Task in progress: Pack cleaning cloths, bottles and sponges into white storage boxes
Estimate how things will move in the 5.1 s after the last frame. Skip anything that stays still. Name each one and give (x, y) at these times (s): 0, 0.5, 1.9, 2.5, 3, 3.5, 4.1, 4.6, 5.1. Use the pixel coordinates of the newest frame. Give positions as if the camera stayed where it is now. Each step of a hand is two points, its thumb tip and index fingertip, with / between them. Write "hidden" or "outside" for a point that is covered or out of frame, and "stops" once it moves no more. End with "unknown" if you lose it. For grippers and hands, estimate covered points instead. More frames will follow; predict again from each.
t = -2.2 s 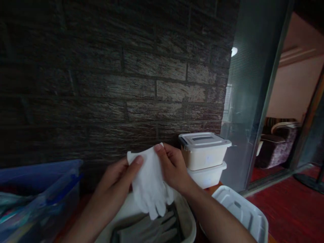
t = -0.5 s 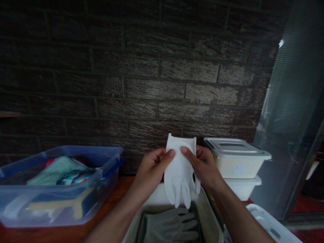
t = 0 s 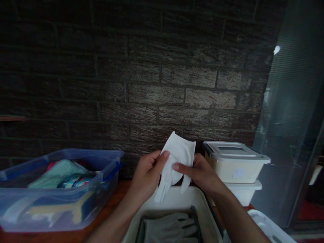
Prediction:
white fabric glove: (176, 162) (177, 167) (163, 162) (157, 157) (158, 157) (165, 158) (166, 157) (159, 152) (178, 180)
left hand: (170, 154)/(168, 167) (173, 155)/(175, 161) (158, 145)/(161, 145) (149, 142)/(154, 141) (149, 141)/(154, 142) (159, 144)/(161, 143) (159, 146)/(162, 142) (146, 141)/(151, 136) (183, 167)/(185, 172)
right hand: (176, 167)/(171, 167) (183, 154)/(183, 163) (181, 165)/(178, 160) (179, 178)/(179, 185) (174, 183)/(177, 190) (167, 193)/(166, 182) (167, 195)/(161, 162) (172, 198)/(174, 193) (187, 166)/(180, 165)

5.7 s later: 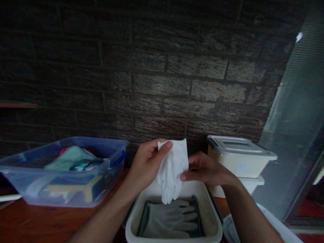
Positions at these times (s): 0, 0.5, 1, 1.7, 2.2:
white fabric glove: (173, 169) (176, 165) (176, 165) (175, 179) (177, 186)
left hand: (173, 145)/(174, 153) (172, 149)/(173, 151) (168, 152)/(168, 157) (164, 176)/(162, 177) unknown
right hand: (183, 181)/(177, 178) (185, 162)/(184, 161) (185, 164)/(182, 160) (181, 176)/(182, 175) (185, 182)/(185, 184)

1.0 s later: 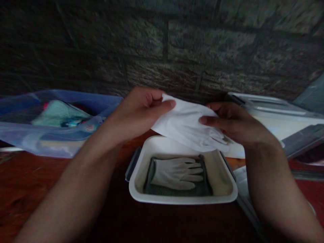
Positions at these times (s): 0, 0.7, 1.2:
white fabric glove: (187, 124) (184, 140) (185, 148)
left hand: (176, 105)/(175, 112) (170, 136)/(167, 138) unknown
right hand: (201, 123)/(195, 118) (193, 137)/(193, 136) (196, 144)/(195, 146)

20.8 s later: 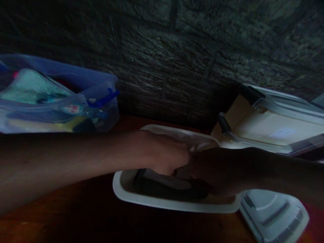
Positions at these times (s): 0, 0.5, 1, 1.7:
white fabric glove: (170, 180) (170, 172) stops

